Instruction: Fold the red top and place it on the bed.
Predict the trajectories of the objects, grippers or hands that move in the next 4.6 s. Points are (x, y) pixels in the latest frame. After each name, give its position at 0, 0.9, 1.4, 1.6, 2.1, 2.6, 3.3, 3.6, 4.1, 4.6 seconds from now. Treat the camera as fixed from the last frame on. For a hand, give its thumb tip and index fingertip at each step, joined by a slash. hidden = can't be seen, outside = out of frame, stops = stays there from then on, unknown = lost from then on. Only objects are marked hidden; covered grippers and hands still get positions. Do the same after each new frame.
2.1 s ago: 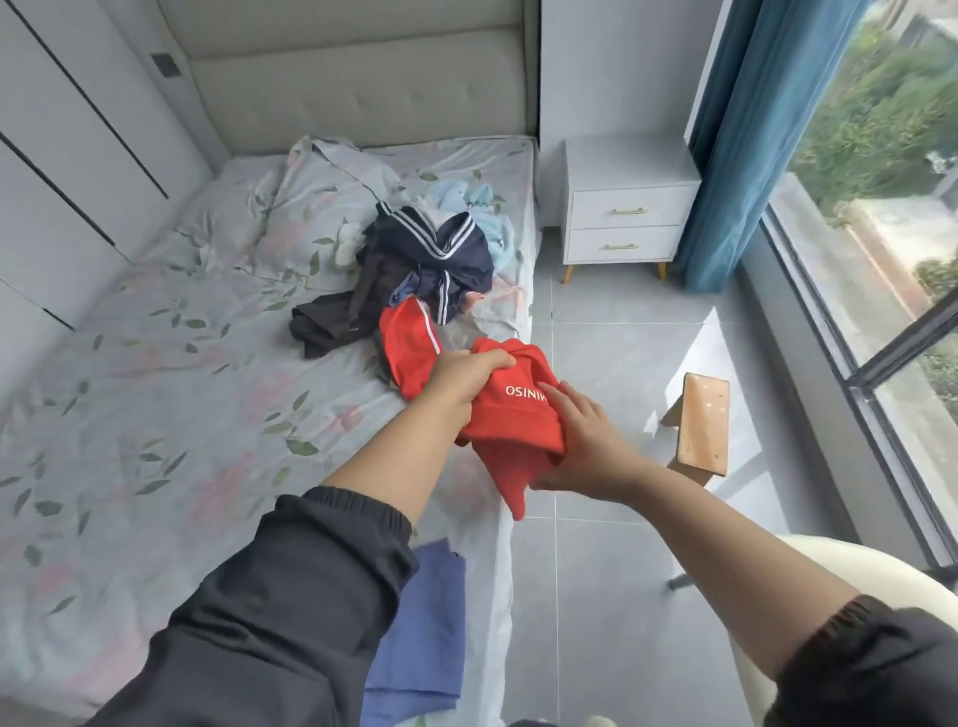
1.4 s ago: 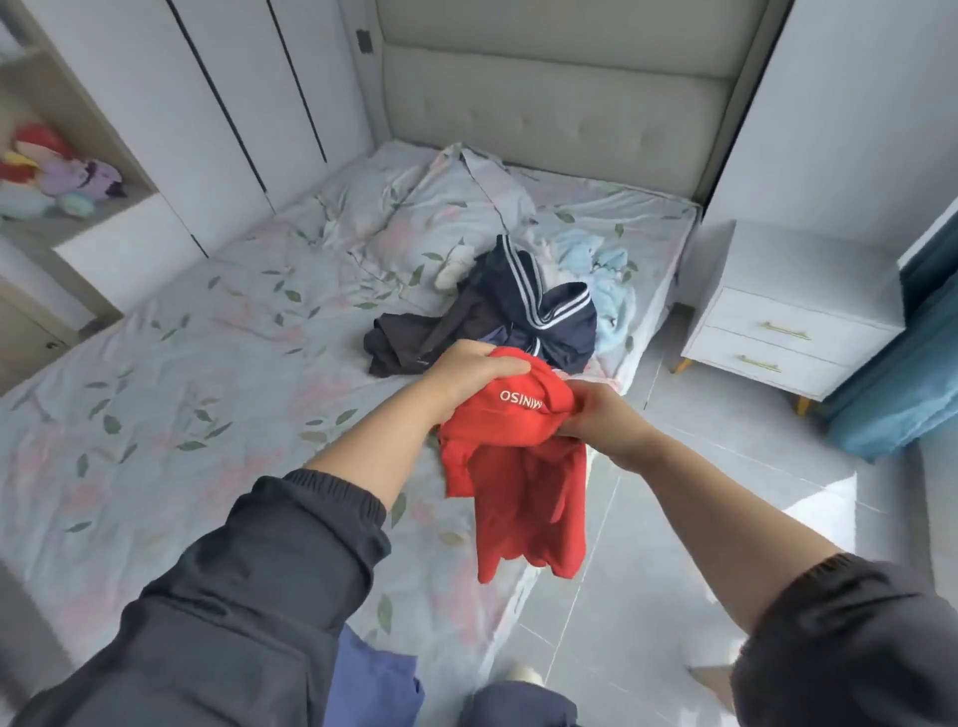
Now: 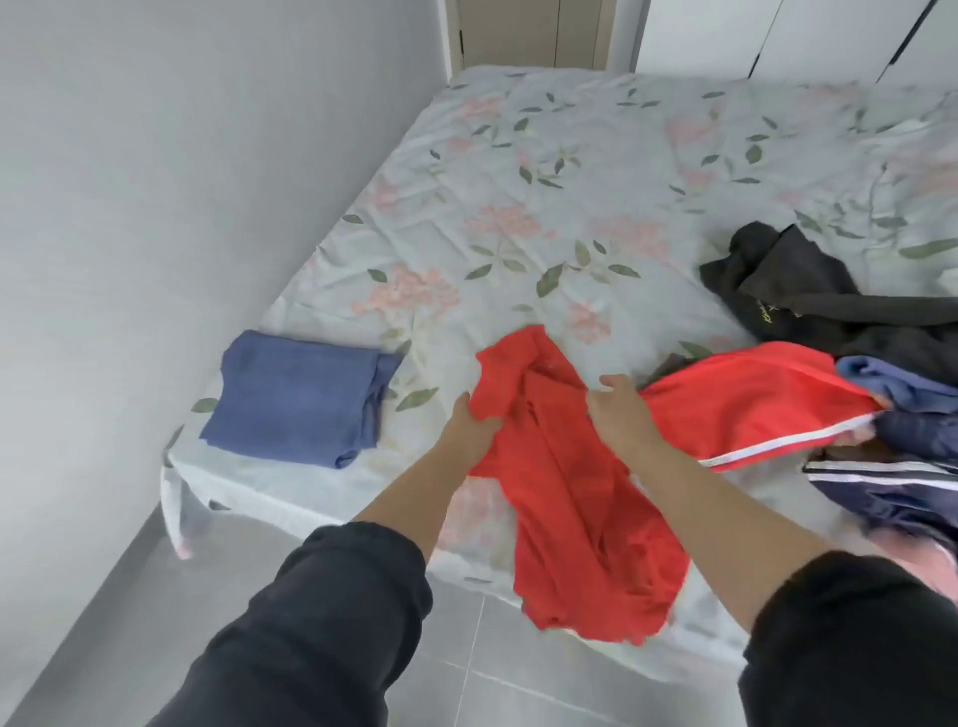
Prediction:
red polo shirt: (576, 495) (562, 524) (569, 557) (570, 557) (554, 563) (526, 563) (557, 569) (563, 560) (569, 534) (557, 531)
left hand: (498, 421)/(465, 397) (507, 488)/(504, 461) (521, 535)/(510, 497) (531, 536)/(542, 553) (482, 534)/(478, 548) (437, 536)/(420, 489) (541, 583)/(541, 532) (547, 573)/(547, 523) (526, 519)/(528, 471) (468, 493)/(480, 486)
right hand: (591, 399)/(598, 385) (589, 513)/(612, 466) (621, 596)/(632, 541) (621, 597)/(628, 544) (631, 574)/(624, 555) (673, 555)/(706, 562) (718, 601)/(739, 566) (680, 568)/(736, 522) (749, 443)/(856, 430) (566, 528)/(593, 480)

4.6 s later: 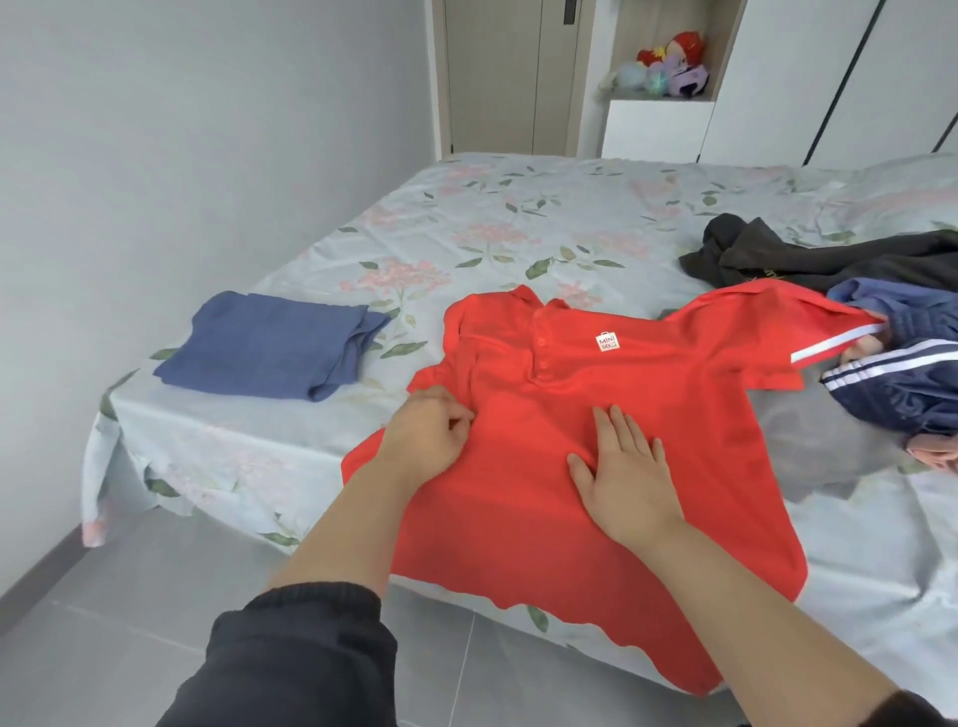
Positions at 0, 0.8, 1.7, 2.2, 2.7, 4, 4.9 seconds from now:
red polo shirt: (561, 457) (553, 449) (551, 445) (568, 460) (565, 461) (540, 450) (552, 444)
left hand: (459, 413)/(472, 413) (354, 340)/(360, 340) (340, 350)/(341, 350) (473, 416)/(486, 366) (344, 393)/(351, 402) (377, 405)/(393, 383) (447, 400)/(438, 405)
right hand: (571, 450)/(597, 404) (559, 451)/(582, 407) (559, 449)/(580, 408) (578, 435)/(597, 402) (562, 439)/(586, 394) (466, 330)/(478, 340) (514, 370)/(518, 377)

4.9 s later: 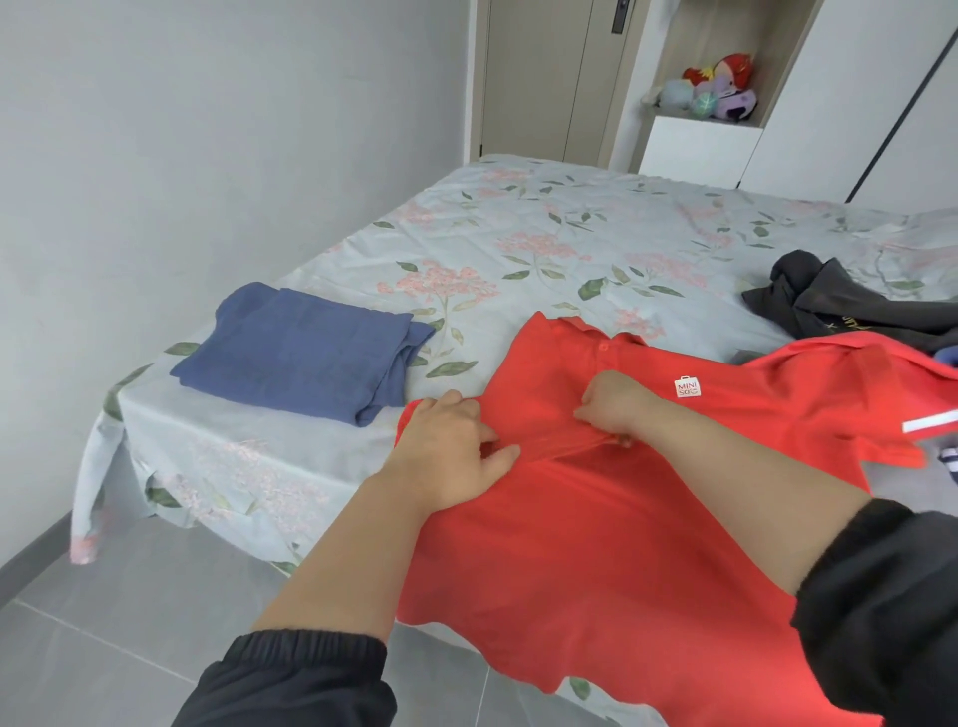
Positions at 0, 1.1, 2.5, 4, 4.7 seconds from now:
red polo shirt: (629, 502) (630, 507) (632, 528) (633, 528) (637, 521)
left hand: (514, 441)/(496, 441) (597, 435)/(580, 388) (713, 481)/(696, 428) (676, 412)/(667, 361) (695, 377)/(670, 408)
right hand: (581, 408)/(585, 416) (649, 396)/(642, 397) (880, 432)/(898, 464) (739, 499)/(687, 459) (767, 492)/(724, 447)

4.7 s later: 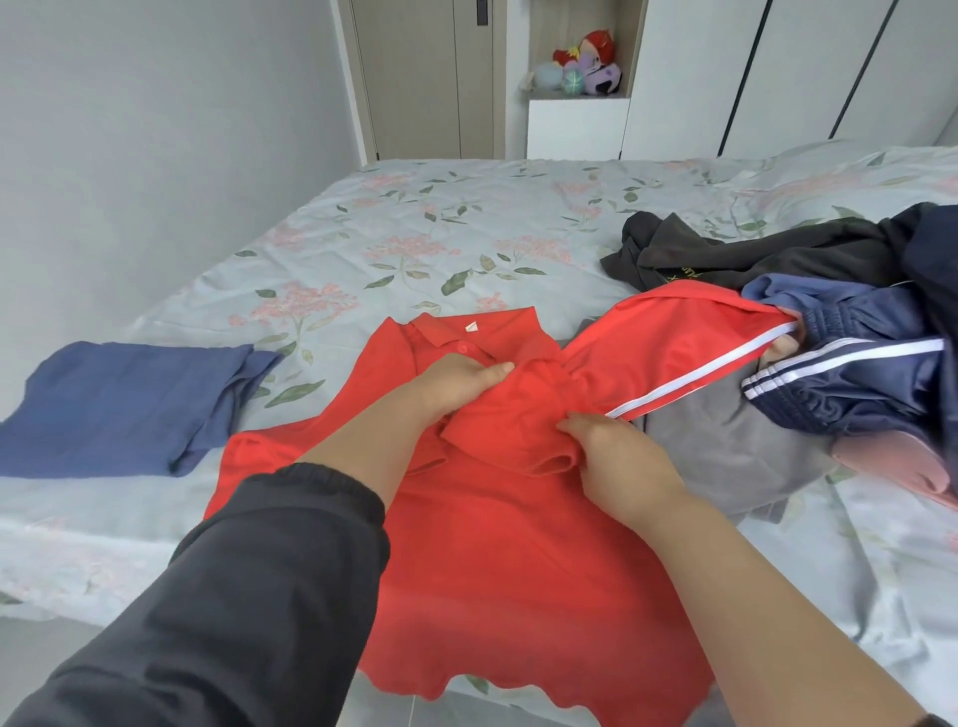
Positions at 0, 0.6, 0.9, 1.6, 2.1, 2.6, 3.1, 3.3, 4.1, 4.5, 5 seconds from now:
red polo shirt: (479, 510) (485, 509) (495, 508) (486, 509) (466, 525) (468, 526) (462, 498) (475, 491) (467, 496) (469, 546) (460, 542)
left hand: (514, 357)/(498, 391) (509, 386)/(502, 334) (536, 357)/(544, 349) (456, 380)/(452, 332) (392, 475)/(390, 427) (420, 459)/(435, 431) (385, 383)/(394, 365) (396, 350)/(382, 319) (329, 367)/(343, 350) (331, 419)/(333, 405) (334, 454)/(331, 425)
right hand: (592, 454)/(556, 418) (577, 467)/(550, 405) (579, 454)/(547, 407) (628, 440)/(592, 409) (532, 485)/(517, 429) (482, 488)/(475, 445) (514, 374)/(523, 353) (517, 335)/(530, 355) (521, 348)/(508, 336) (548, 452)/(535, 459) (544, 449)/(542, 468)

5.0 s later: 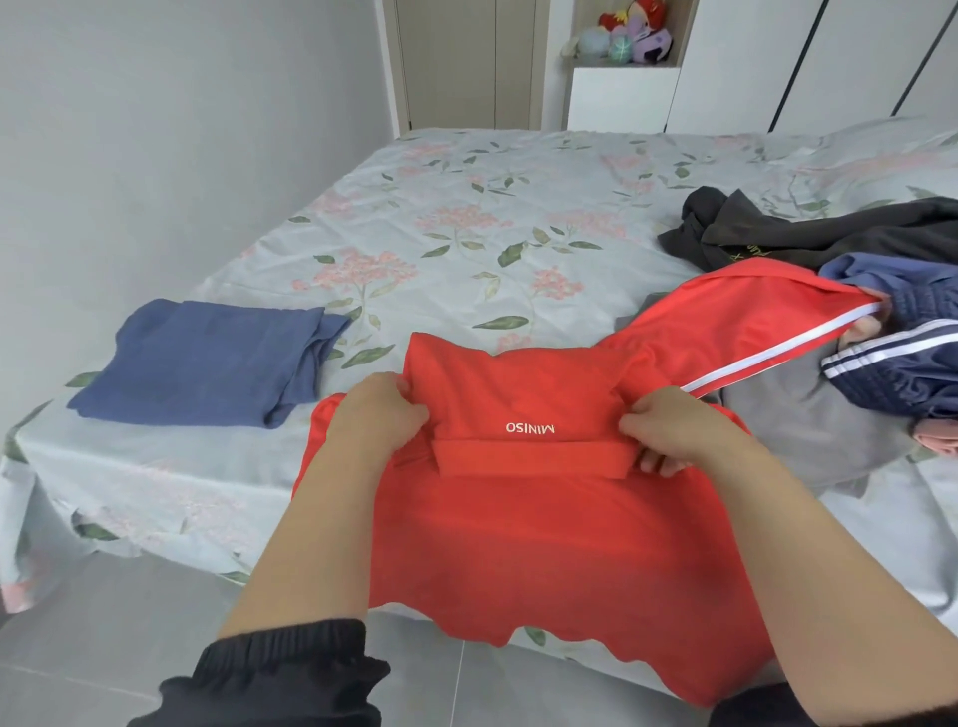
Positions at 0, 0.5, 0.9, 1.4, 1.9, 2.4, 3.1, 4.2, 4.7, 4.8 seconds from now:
red polo shirt: (539, 502) (537, 497) (541, 502) (541, 498) (542, 497) (541, 501) (562, 501) (609, 441) (580, 429) (583, 414)
left hand: (418, 414)/(410, 387) (613, 475)/(613, 427) (615, 457)/(606, 458) (536, 414)/(538, 377) (418, 377)/(397, 349) (480, 391)/(467, 365) (458, 395)/(466, 341) (337, 147)/(351, 112) (436, 258)/(440, 252) (440, 245)/(445, 242)
right hand: (621, 418)/(620, 436) (605, 362)/(609, 377) (652, 336)/(642, 354) (620, 403)/(633, 433) (567, 410)/(573, 371) (564, 401)/(572, 363) (589, 390)/(589, 345) (887, 114)/(846, 81) (685, 230)/(663, 238) (680, 223)/(660, 228)

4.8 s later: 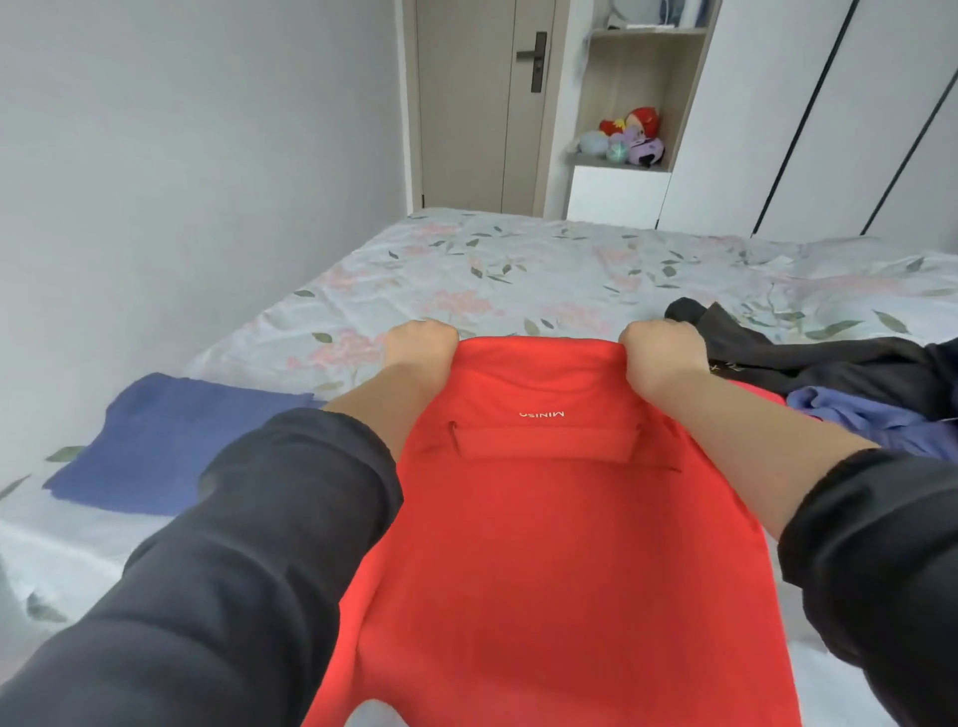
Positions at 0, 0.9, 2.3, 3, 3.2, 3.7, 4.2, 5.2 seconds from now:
red polo shirt: (554, 532) (536, 643) (537, 607) (581, 615) (581, 610) (586, 611) (609, 628) (679, 645)
left hand: (427, 352)/(434, 348) (356, 591)/(383, 560) (565, 641)/(555, 557) (552, 596)/(547, 542) (437, 549)/(411, 520) (402, 541)/(364, 555) (435, 536)/(447, 519) (627, 605)/(593, 518)
right hand: (652, 354)/(635, 354) (704, 605)/(681, 572) (724, 581)/(730, 581) (635, 573)/(639, 520) (645, 565)/(669, 532) (584, 564)/(598, 531) (577, 579)/(578, 543) (753, 598)/(741, 515)

